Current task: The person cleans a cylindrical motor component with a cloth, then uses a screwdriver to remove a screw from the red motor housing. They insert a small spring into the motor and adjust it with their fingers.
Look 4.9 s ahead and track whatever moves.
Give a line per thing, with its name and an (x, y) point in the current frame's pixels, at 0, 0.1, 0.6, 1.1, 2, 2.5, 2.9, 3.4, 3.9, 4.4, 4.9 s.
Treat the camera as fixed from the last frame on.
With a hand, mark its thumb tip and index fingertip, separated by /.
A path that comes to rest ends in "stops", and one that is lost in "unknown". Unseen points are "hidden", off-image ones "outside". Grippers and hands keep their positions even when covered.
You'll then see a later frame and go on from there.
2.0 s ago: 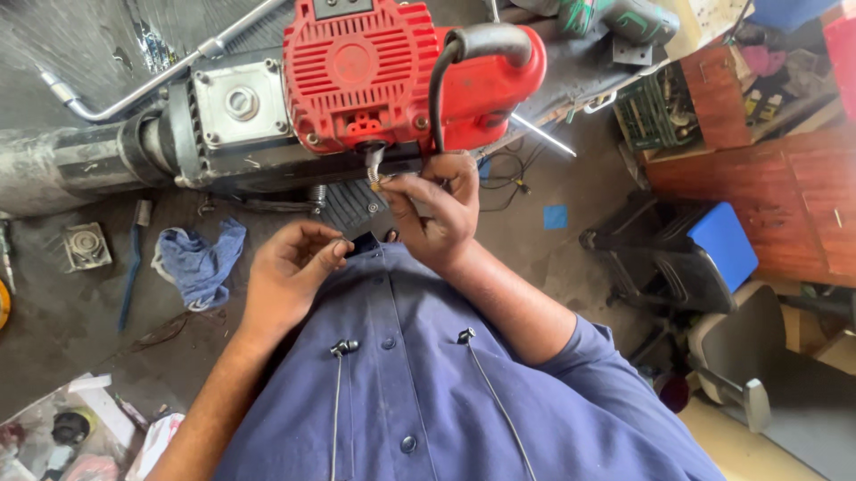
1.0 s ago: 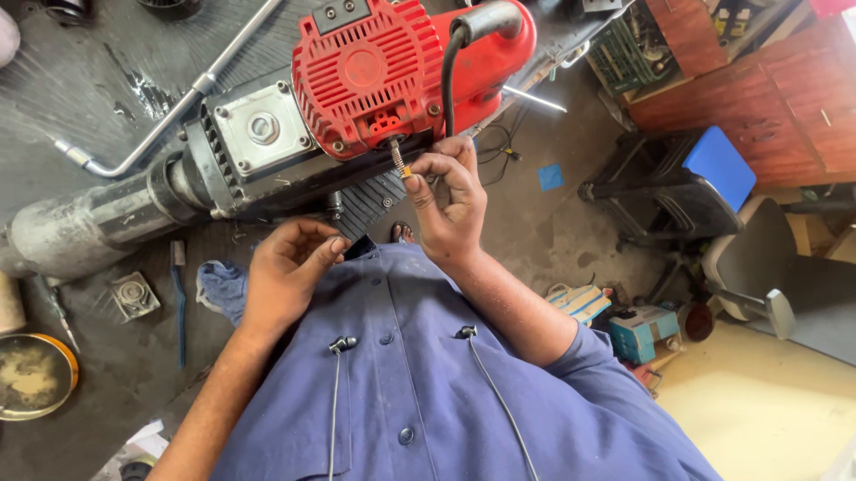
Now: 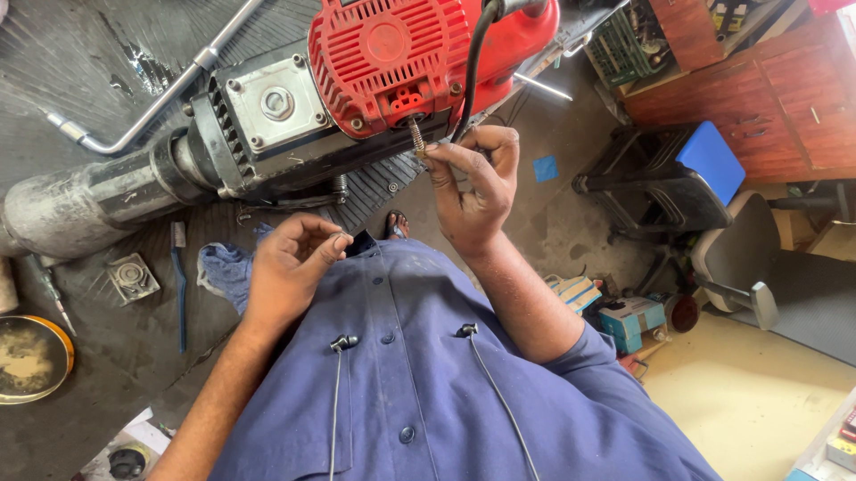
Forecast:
red and grey demolition hammer: (334, 83) (334, 83) (334, 83) (334, 83) (334, 83) (334, 83) (320, 86) (324, 100) (331, 107) (325, 99) (314, 98)
small spring with brass cap (carbon brush): (417, 139) (420, 138) (418, 137) (414, 140) (412, 137) (389, 140) (384, 131) (384, 139) (375, 150) (384, 143) (383, 141)
left hand: (343, 240)/(338, 234) (345, 241)/(340, 235) (344, 241)/(339, 235) (346, 241)/(340, 235) (426, 168)/(400, 144) (394, 127)/(377, 140) (387, 114)/(373, 128) (384, 117)/(377, 138) (379, 130)/(370, 145) (411, 150)/(372, 140) (399, 152)/(374, 152)
right hand: (421, 156)/(434, 147) (422, 155)/(437, 146) (421, 156)/(435, 148) (419, 161)/(432, 152) (424, 162)/(434, 148) (512, 115)/(523, 102) (506, 5)/outside (500, 17)/outside (487, 25)/outside stops

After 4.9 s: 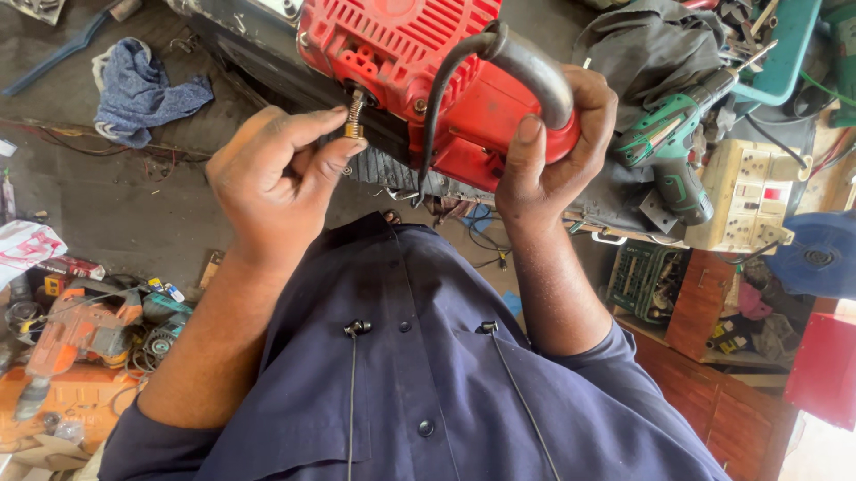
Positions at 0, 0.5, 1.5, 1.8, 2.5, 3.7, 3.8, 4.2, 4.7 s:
red and grey demolition hammer: (337, 21) (340, 26) (340, 29) (342, 32) stops
left hand: (360, 138)/(335, 112) (328, 126)/(308, 118) (348, 133)/(331, 128) (339, 124)/(320, 126) (348, 131)/(327, 130) (341, 131)/(332, 121) (346, 133)/(337, 120) (343, 128)/(326, 133) (343, 129)/(325, 131)

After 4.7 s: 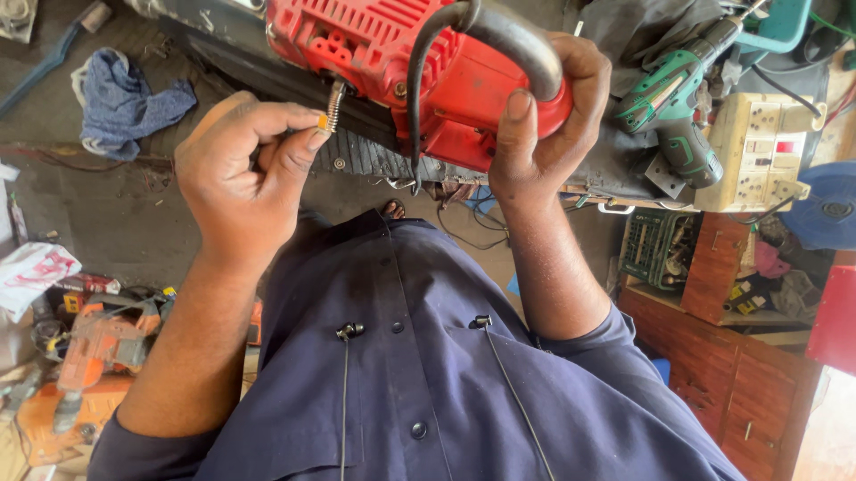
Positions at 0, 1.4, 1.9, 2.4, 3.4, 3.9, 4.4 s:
red and grey demolition hammer: (314, 19) outside stops
small spring with brass cap (carbon brush): (333, 106) (366, 138) (372, 140) (371, 132) (377, 118) (369, 110) (356, 92)
small black brush cap: hidden hidden hidden hidden outside (218, 100) (338, 114)
left hand: (326, 121)/(308, 125) outside outside (323, 2)/outside outside (233, 119)/(238, 77) (350, 135)/(318, 91)
right hand: (513, 99)/(545, 50) (368, 132)/(381, 134) (375, 127)/(382, 138) (374, 123)/(382, 129) (376, 136)/(385, 130) (398, 144)/(480, 70) (382, 116)/(399, 13)

